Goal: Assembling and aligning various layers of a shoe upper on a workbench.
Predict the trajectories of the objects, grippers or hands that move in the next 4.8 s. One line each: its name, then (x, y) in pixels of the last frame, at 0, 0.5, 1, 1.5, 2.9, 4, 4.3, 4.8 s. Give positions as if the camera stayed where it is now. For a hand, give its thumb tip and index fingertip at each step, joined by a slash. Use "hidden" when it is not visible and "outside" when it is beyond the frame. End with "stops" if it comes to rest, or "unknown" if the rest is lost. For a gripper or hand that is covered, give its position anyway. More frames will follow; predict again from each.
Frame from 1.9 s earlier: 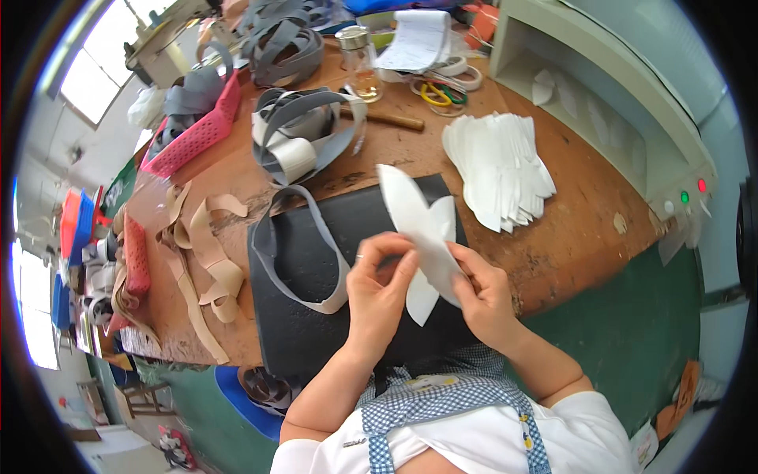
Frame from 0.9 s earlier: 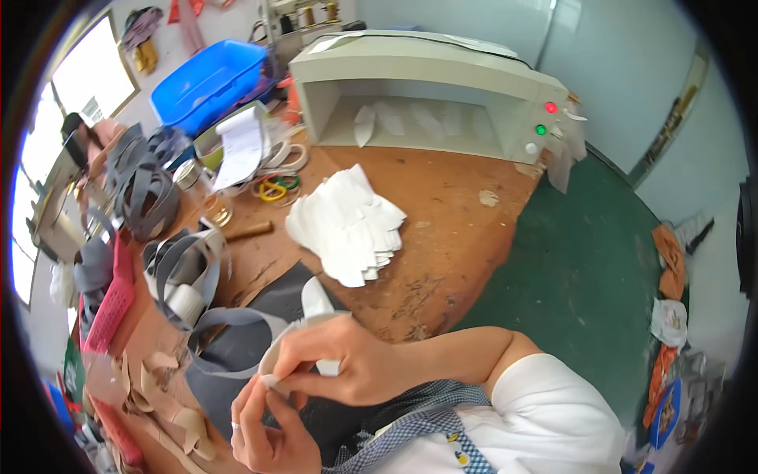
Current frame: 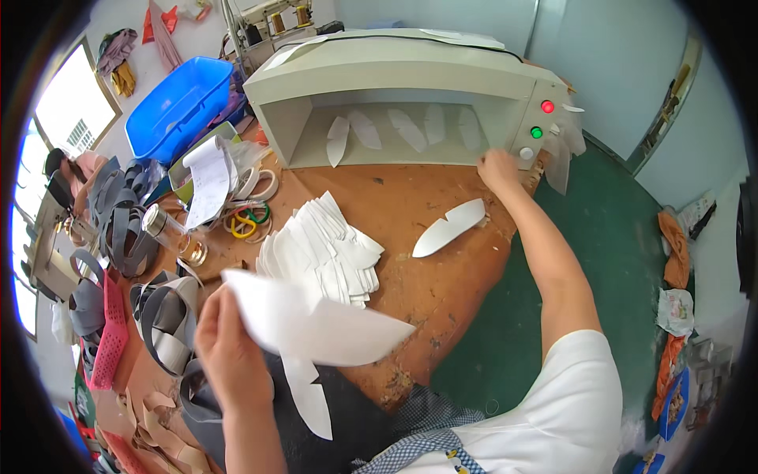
gray shoe upper loop: (198, 395) (198, 395) (198, 395) (198, 395) (198, 395) (209, 429) stops
white notched stiffener piece: (317, 322) (373, 256) stops
white notched stiffener piece: (470, 128) (457, 132) (445, 136) (433, 140) (244, 429) (262, 439) (249, 430) (250, 431)
left hand: (223, 290)/(237, 278) (376, 394)/(380, 363) (356, 441)/(349, 416) (257, 420)/(235, 404) (231, 432)/(235, 420) (255, 441)/(252, 434) (258, 439)/(261, 424) (256, 441)/(262, 424)
right hand: (481, 160)/(490, 163) (486, 134)/(490, 131) (478, 120)/(479, 114) (474, 107)/(478, 111) (275, 433)/(278, 428) (279, 433)/(267, 421) (268, 433)/(256, 412) (265, 430)/(257, 412)

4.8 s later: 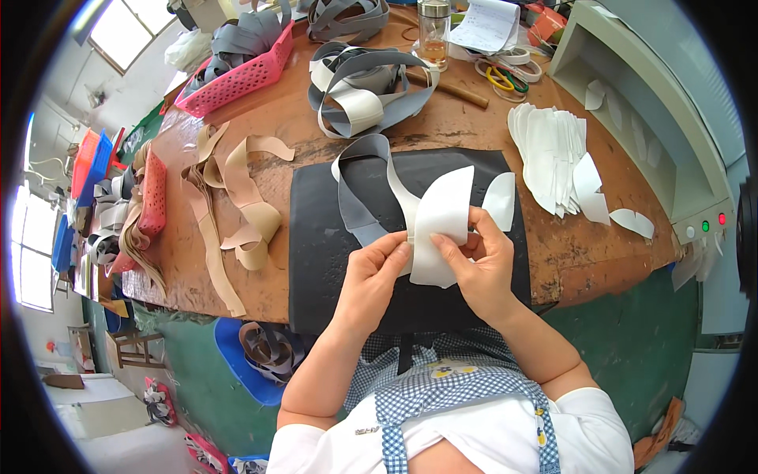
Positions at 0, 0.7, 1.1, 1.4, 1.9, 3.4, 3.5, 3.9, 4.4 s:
gray shoe upper loop: (375, 196) (359, 182) (353, 185) (354, 196) (351, 200) (455, 199) stops
white notched stiffener piece: (441, 226) (395, 237) (386, 239) (390, 252) (395, 243) (433, 234) (429, 242) (431, 245) (432, 255)
left hand: (407, 245)/(420, 235) (374, 267)/(376, 247) (375, 276)/(377, 256) (387, 277)/(384, 255) (390, 294)/(383, 258) (433, 255)/(420, 233) (436, 261)/(423, 235) (438, 254)/(430, 238) (436, 257)/(430, 242)
right hand: (436, 239)/(445, 216) (396, 228)/(400, 203) (390, 232)/(394, 209) (388, 235)/(394, 215) (398, 220)/(400, 197) (439, 285)/(432, 261) (436, 291)/(429, 266) (436, 294)/(432, 280) (438, 284)/(431, 279)

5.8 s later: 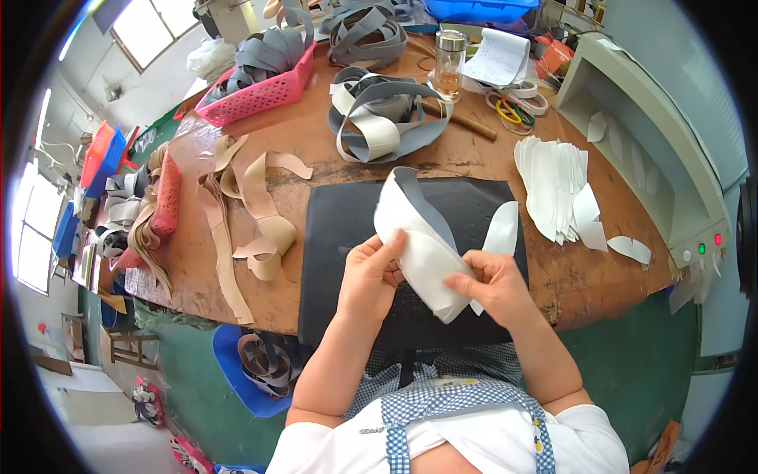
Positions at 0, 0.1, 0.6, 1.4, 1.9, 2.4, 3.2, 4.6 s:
gray shoe upper loop: (424, 216) (426, 218) (392, 176) (383, 143) (387, 187) (398, 180) (475, 338) (393, 211)
beige lining strip: (267, 213) (267, 213) (267, 213) (267, 213) (267, 213) (267, 213) (267, 213) (277, 196)
white notched stiffener piece: (420, 251) (418, 249) (405, 222) (412, 214) (386, 233) (398, 225) (396, 321) (336, 216)
left hand: (396, 231)/(407, 231) (384, 224)/(398, 222) (412, 237)/(413, 224) (401, 240)/(398, 223) (361, 220)/(369, 210) (385, 238)/(389, 223) (372, 346)/(414, 265) (268, 198)/(273, 193)
right hand: (445, 284)/(449, 285) (447, 269)/(452, 271) (415, 218)/(427, 225) (423, 189)/(423, 201) (404, 259)/(399, 258) (409, 248)/(414, 244) (533, 275)/(477, 303) (427, 220)/(412, 213)

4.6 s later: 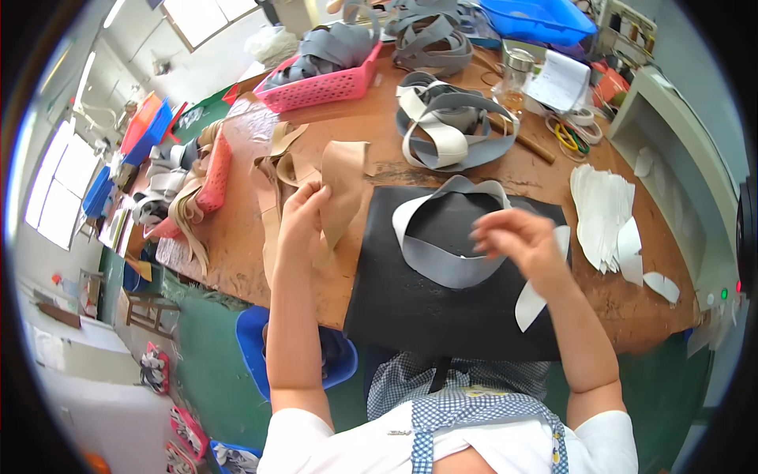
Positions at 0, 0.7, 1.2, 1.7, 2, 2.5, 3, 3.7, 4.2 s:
gray shoe upper loop: (450, 235) (450, 235) (450, 235) (450, 235) (450, 235) (451, 227) (426, 217) (433, 217) (420, 224)
beige lining strip: (340, 190) (408, 314) (512, 296) (551, 248) (541, 243) (618, 339) (583, 162) (526, 223) (501, 214)
white notched stiffener piece: (405, 219) (405, 219) (405, 219) (405, 219) (401, 221) (395, 224) (369, 214) (373, 218) (381, 204)
left hand: (329, 190)/(334, 186) (400, 295)/(390, 288) (399, 230)/(381, 189) (500, 266)/(506, 257) (472, 221)/(472, 203) (451, 262)/(447, 247) (439, 245)/(437, 225) (439, 242)/(439, 239) (427, 236)/(426, 236)
right hand: (492, 234)/(479, 226) (402, 305)/(397, 268) (528, 335)/(528, 325) (607, 246)/(595, 251) (611, 239)/(592, 228) (631, 362)/(608, 333) (620, 194)/(603, 172) (498, 244)/(495, 231) (468, 246)/(474, 249)

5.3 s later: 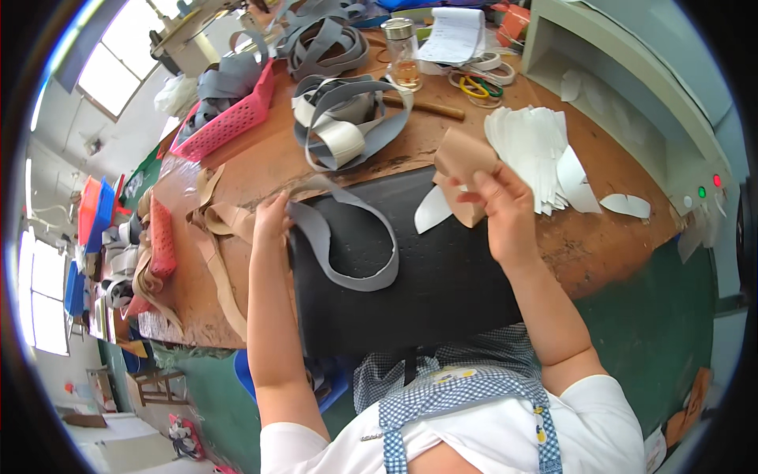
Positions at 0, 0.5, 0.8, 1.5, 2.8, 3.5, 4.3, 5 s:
gray shoe upper loop: (341, 235) (356, 239) (356, 239) (356, 239) (348, 215) (398, 247) stops
beige lining strip: (464, 168) (564, 161) (610, 235) (462, 244) (426, 293) (404, 268) (399, 267) (399, 265)
white notched stiffener piece: (436, 207) (458, 188) (478, 136) (473, 129) stops
left hand: (284, 193)/(288, 195) (446, 219)/(428, 190) (450, 159)/(437, 142) (433, 282)/(427, 281) (360, 263)/(359, 250) (387, 285)/(375, 270) (387, 285)/(384, 266) (387, 285)/(384, 270)
right hand: (478, 174)/(463, 164) (627, 188)/(613, 160) (661, 229)/(647, 185) (445, 298)/(439, 274) (406, 257)/(401, 255) (418, 274)/(405, 261) (416, 277)/(404, 258) (416, 280)/(404, 264)

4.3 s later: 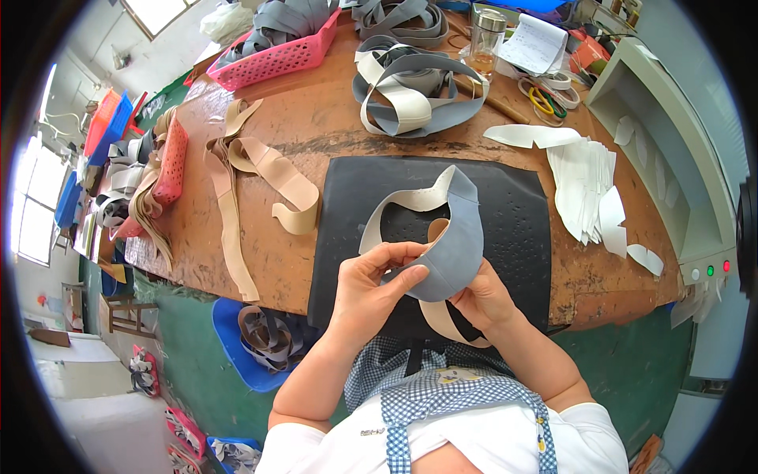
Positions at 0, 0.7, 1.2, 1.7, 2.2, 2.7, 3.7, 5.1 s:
gray shoe upper loop: (436, 235) (436, 232) (437, 231) (437, 229) (433, 236) (425, 244) (422, 256) (394, 286)
beige lining strip: (438, 255) (436, 252) (432, 278) (444, 305) (445, 299) (437, 302) (445, 304) (423, 255)
left hand: (426, 271)/(424, 250) (423, 271)/(421, 255) (421, 280)/(413, 273) (415, 300)/(412, 288) (408, 298)/(403, 290) (409, 298)/(405, 284) (412, 298)/(407, 287) (423, 289)/(418, 286)
right hand: (451, 269)/(441, 246) (450, 272)/(438, 252) (452, 258)/(459, 226) (481, 261)/(434, 235) (444, 259)/(444, 234) (445, 254)/(437, 237) (446, 256)/(443, 234) (445, 264)/(434, 245)

